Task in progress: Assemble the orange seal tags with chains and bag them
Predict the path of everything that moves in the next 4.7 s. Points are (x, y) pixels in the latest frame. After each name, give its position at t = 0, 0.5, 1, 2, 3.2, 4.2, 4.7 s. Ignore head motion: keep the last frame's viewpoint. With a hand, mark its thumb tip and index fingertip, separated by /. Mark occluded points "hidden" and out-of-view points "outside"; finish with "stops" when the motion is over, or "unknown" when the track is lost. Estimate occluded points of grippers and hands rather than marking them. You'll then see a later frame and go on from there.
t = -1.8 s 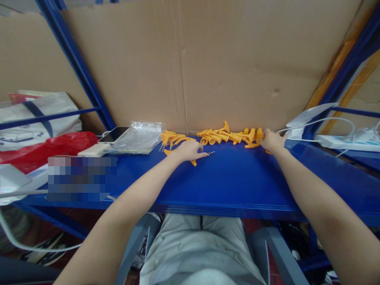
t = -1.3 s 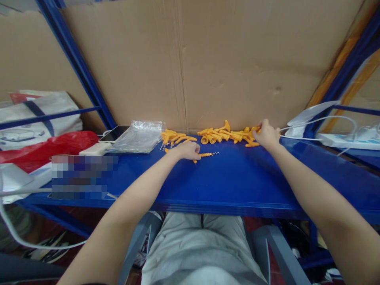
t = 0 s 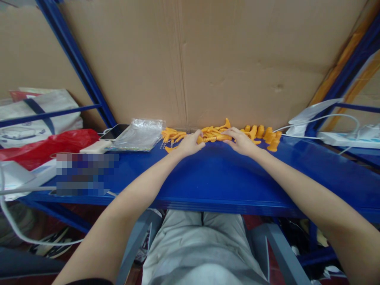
left hand: (202, 143)/(202, 136) (201, 144)/(202, 142) (202, 143)/(202, 143) (202, 142)/(203, 137) (206, 140)/(202, 137) (207, 141)/(205, 135) (207, 149)/(210, 142)
right hand: (223, 140)/(218, 135) (223, 141)/(216, 137) (223, 140)/(217, 134) (222, 138)/(227, 136) (221, 132)/(226, 141) (223, 130)/(224, 138) unknown

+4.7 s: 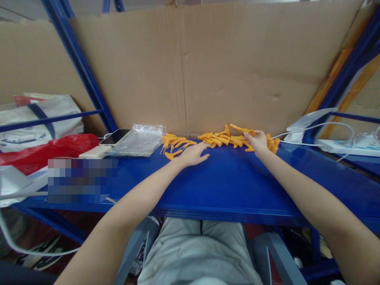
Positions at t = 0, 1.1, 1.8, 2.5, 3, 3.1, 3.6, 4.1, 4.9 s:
orange T-handle corkscrew: (170, 156) (170, 156) (170, 156) (170, 156) (170, 156) (170, 156) (172, 156) (174, 156) (197, 145)
orange plastic corkscrew sleeve: hidden hidden hidden hidden hidden hidden (247, 128) (228, 152) (226, 146)
left hand: (207, 155)/(210, 148) (207, 157)/(208, 158) (207, 157)/(208, 158) (207, 158)/(208, 158) (208, 158)/(208, 159) (208, 158)/(208, 159) (190, 145)/(190, 146) (181, 154)/(181, 148) (195, 145)/(196, 145)

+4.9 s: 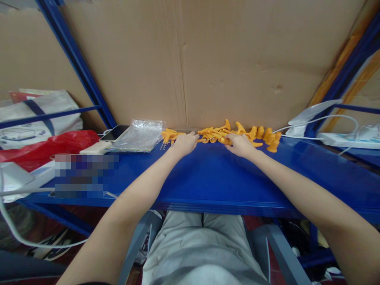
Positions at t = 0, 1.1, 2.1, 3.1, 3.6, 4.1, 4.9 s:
orange T-handle corkscrew: (198, 140) (206, 138) (208, 139) (207, 138) (208, 138) stops
orange plastic corkscrew sleeve: (227, 141) (222, 137) (221, 139) (220, 139) (220, 137) stops
left hand: (195, 140)/(196, 140) (203, 142)/(204, 140) (205, 142)/(208, 141) (205, 141)/(205, 141) (206, 140)/(205, 140) (205, 140)/(205, 140) (205, 138)/(208, 130)
right hand: (226, 144)/(223, 140) (225, 140)/(220, 135) (223, 141)/(222, 137) (220, 134)/(225, 144) (222, 129)/(221, 142) (219, 139)/(222, 139) (222, 134)/(225, 135)

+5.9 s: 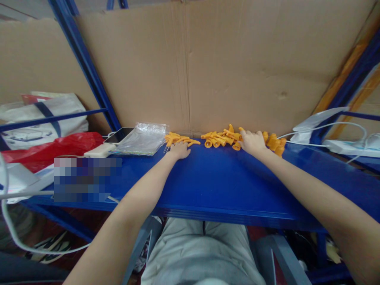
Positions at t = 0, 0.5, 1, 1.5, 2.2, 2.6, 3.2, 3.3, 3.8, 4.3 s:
orange plastic corkscrew sleeve: (243, 131) (245, 136) (247, 141) (238, 142) stops
orange T-handle corkscrew: hidden hidden hidden hidden (194, 143) (194, 143) (192, 148) (193, 148) stops
orange plastic corkscrew sleeve: hidden hidden hidden hidden hidden hidden hidden hidden (262, 131) (254, 128)
left hand: (190, 149)/(188, 145) (190, 149)/(188, 145) (190, 149)/(188, 146) (190, 148)/(187, 146) (190, 149)/(187, 146) (187, 147)/(187, 148) (194, 134)/(194, 135) (195, 134)/(194, 136) (199, 145)/(197, 145) (199, 151)/(196, 148)
right hand: (239, 140)/(241, 133) (240, 141)/(246, 138) (244, 135)/(245, 145) (234, 139)/(240, 140) (256, 129)/(257, 129) (256, 137)/(256, 135) (255, 136)/(258, 135) (255, 136)/(257, 135) (259, 131)/(261, 131) (249, 128)/(253, 128)

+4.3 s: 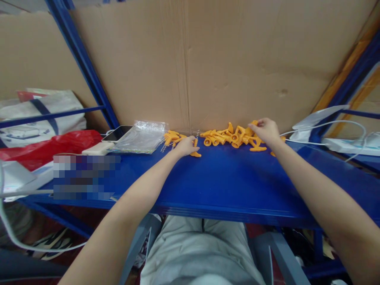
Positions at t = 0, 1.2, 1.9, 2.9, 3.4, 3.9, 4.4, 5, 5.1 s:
orange T-handle corkscrew: (195, 149) (205, 144) stops
orange plastic corkscrew sleeve: (253, 127) (231, 144) (227, 143) (226, 144) (223, 143) stops
left hand: (198, 149)/(195, 147) (201, 149)/(202, 143) (204, 146)/(206, 141) (203, 147)/(205, 142) (207, 145)/(204, 143) stops
right hand: (248, 126)/(253, 127) (230, 148)/(229, 144) (223, 146)/(216, 139) (225, 150)/(222, 139) (224, 139)/(226, 146) (223, 142)/(226, 142) (224, 143)/(223, 140) (225, 136)/(222, 146) (224, 143)/(221, 143)

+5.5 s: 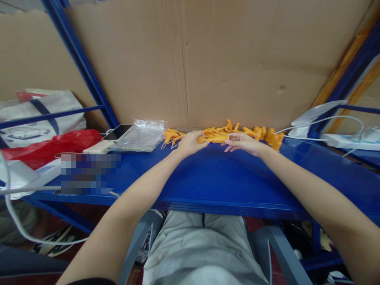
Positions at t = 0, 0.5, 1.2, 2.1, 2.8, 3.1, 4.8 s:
orange T-handle corkscrew: (205, 139) (213, 124) (215, 127) stops
orange plastic corkscrew sleeve: (221, 139) (230, 126) (221, 134) stops
orange T-handle corkscrew: hidden hidden (185, 138) (186, 140) (188, 149) (189, 152) (196, 142)
left hand: (208, 141)/(203, 139) (195, 136)/(195, 126) (181, 140)/(182, 136) (182, 133)/(185, 121) (190, 142)/(193, 133) (191, 146)/(197, 138) (194, 145)/(193, 144)
right hand: (222, 142)/(221, 141) (227, 130)/(229, 121) (221, 133)/(218, 131) (257, 123)/(256, 122) (255, 132)/(254, 131) (257, 131)/(258, 130) unknown

